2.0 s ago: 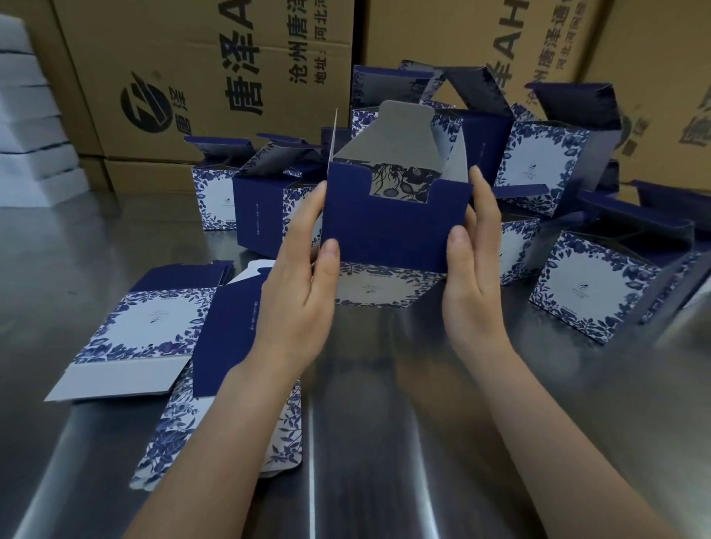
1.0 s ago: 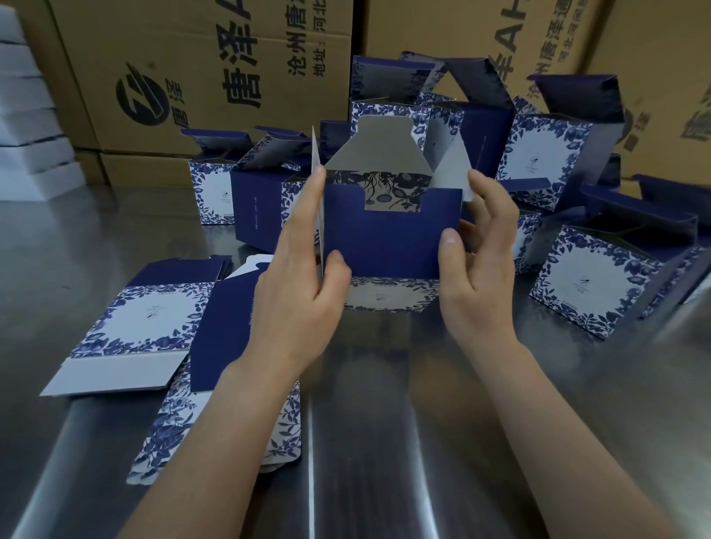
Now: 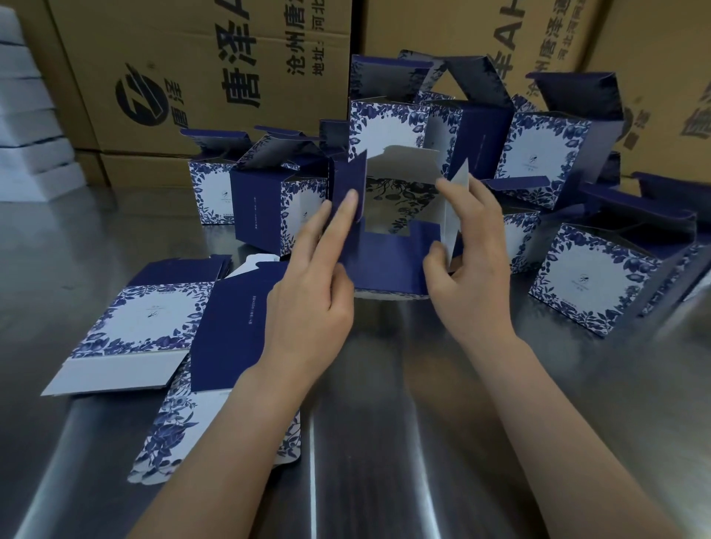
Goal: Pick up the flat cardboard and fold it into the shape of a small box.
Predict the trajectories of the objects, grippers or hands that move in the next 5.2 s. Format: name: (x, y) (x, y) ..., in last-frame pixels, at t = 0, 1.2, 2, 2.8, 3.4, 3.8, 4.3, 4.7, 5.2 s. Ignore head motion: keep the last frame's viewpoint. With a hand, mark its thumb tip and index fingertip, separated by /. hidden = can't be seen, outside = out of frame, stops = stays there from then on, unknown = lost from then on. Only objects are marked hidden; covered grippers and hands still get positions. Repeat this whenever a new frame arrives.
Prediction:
navy and white floral cardboard box: (394, 231) (394, 243) (392, 256) (381, 273) (373, 273) (374, 266) (376, 255) (378, 240) (376, 244)
left hand: (336, 267)/(348, 189) (354, 266)/(369, 230) (350, 256)/(359, 236) (321, 233)/(328, 248) (313, 228)/(310, 217) (323, 239)/(309, 210) (322, 245)/(311, 199) (338, 250)/(313, 189) (329, 249)/(313, 198)
right hand: (440, 247)/(440, 180) (467, 228)/(434, 183) (427, 233)/(454, 196) (436, 233)/(440, 213) (426, 230)/(430, 202) (425, 236)/(435, 197) (419, 240)/(432, 195) (425, 236)/(435, 190) (416, 255)/(423, 197)

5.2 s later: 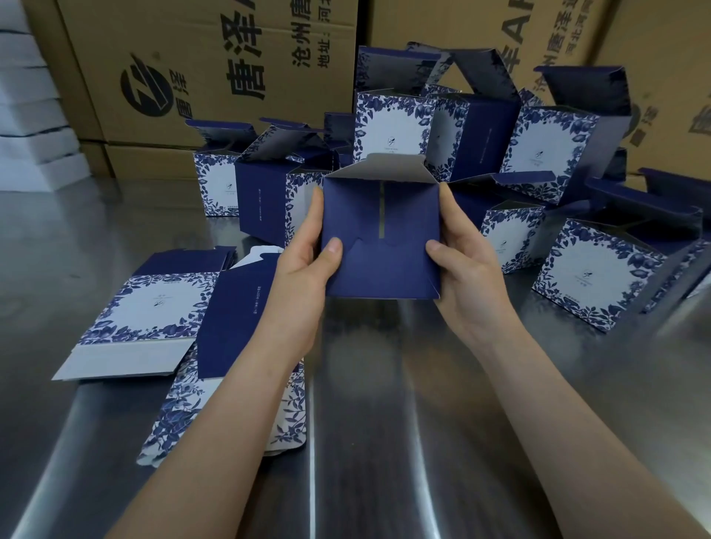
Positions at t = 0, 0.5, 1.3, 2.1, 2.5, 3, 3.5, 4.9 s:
navy and white floral cardboard box: (381, 236) (390, 240) (386, 245) (382, 258) (381, 265) (384, 259) (385, 240) (359, 229)
left hand: (334, 240)/(319, 189) (348, 246)/(329, 180) (359, 244)/(355, 197) (361, 256)/(335, 199) (360, 252)/(331, 193) (359, 253)/(324, 183) (370, 257)/(348, 194) (293, 217)/(306, 207)
right hand: (421, 247)/(429, 189) (434, 261)/(435, 176) (395, 249)/(431, 186) (386, 259)/(428, 202) (384, 258)/(427, 203) (388, 253)/(429, 188) (389, 247)/(426, 198) (442, 226)/(451, 210)

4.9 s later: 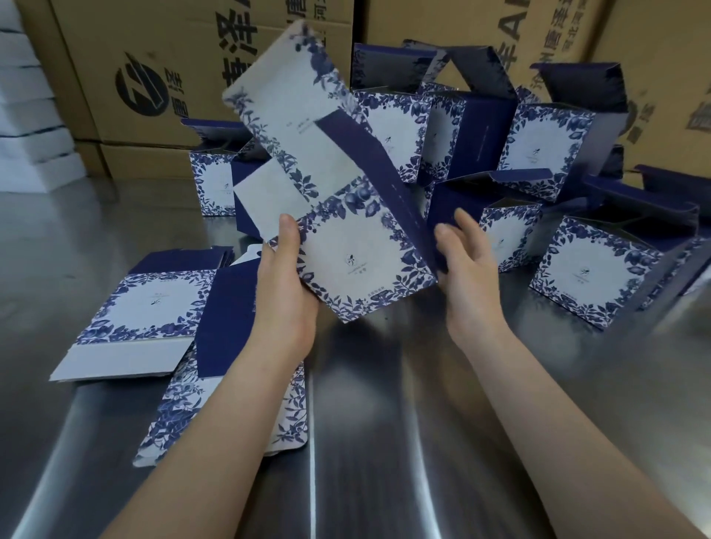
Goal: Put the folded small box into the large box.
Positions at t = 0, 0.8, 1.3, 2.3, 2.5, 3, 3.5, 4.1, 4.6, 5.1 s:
navy and white floral cardboard box: (355, 228) (378, 248) (376, 249) (377, 246) (378, 244) (400, 236) (403, 237) (400, 241) (394, 245) (388, 251)
left hand: (289, 216)/(302, 206) (361, 241)/(344, 202) (360, 248)/(344, 216) (321, 239)/(311, 213) (334, 247)/(320, 202) (340, 281)/(328, 223) (338, 292)/(337, 227) (340, 295)/(329, 232) (338, 296)/(322, 234) (336, 291)/(319, 231)
right hand: (439, 224)/(447, 208) (423, 228)/(421, 189) (415, 249)/(404, 208) (419, 236)/(437, 190) (423, 249)/(401, 206) (364, 270)/(365, 268) (339, 294)/(343, 290) (347, 292)/(336, 295) (339, 293)/(341, 308) (334, 282)/(340, 297)

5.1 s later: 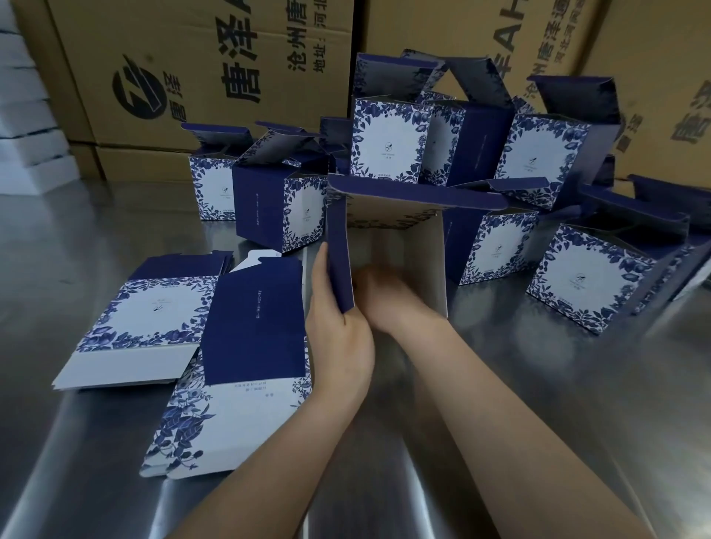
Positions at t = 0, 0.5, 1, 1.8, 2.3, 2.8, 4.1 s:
left hand: (341, 297)/(324, 238) (342, 295)/(321, 236) (340, 300)/(319, 240) (339, 301)/(321, 239) (337, 301)/(322, 237) (337, 298)/(321, 238) (344, 224)/(344, 199)
right hand: (337, 288)/(344, 303) (349, 282)/(356, 297) (350, 276)/(358, 291) (328, 289)/(331, 299) (326, 279)/(333, 290) (335, 280)/(342, 263) (432, 220)/(421, 209)

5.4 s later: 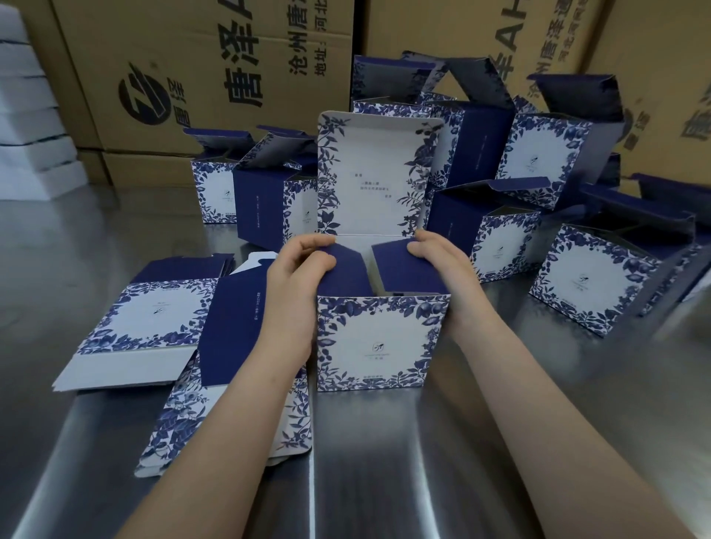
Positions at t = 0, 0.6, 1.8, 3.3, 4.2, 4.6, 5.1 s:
navy and white floral cardboard box: (378, 300) (378, 301) (378, 301) (374, 308) (375, 296) (368, 283) (367, 282)
left hand: (329, 256)/(339, 241) (330, 256)/(337, 247) (341, 265)/(344, 256) (321, 250)/(326, 232) (317, 240)/(332, 231) (344, 251)/(343, 227) (343, 262)/(349, 245)
right hand: (406, 244)/(407, 230) (407, 242)/(408, 230) (412, 262)/(408, 247) (427, 256)/(401, 235) (427, 240)/(418, 226) (404, 256)/(398, 238) (400, 263)/(397, 241)

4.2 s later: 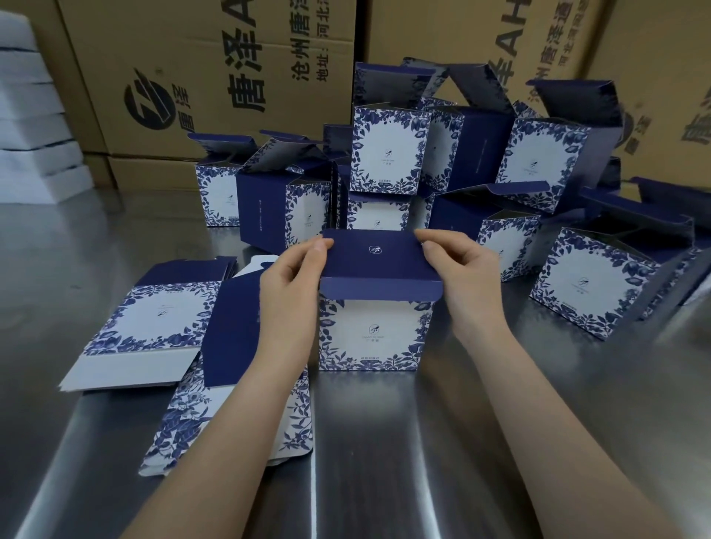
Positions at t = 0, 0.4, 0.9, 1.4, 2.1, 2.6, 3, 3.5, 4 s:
navy and white floral cardboard box: (375, 299) (369, 286) (368, 285) (367, 284) stops
left hand: (319, 243)/(333, 235) (345, 254)/(344, 230) (344, 265)/(350, 248) (344, 265)/(345, 248) (344, 265)/(351, 254) (367, 261)/(369, 254) (355, 260)/(360, 249) (338, 261)/(340, 248) (342, 267)/(332, 230)
right hand: (428, 244)/(418, 230) (404, 259)/(399, 241) (400, 266)/(398, 244) (398, 266)/(397, 245) (397, 263)/(395, 253) (375, 259)/(378, 248) (392, 262)/(393, 250) (404, 260)/(402, 250) (392, 269)/(397, 246)

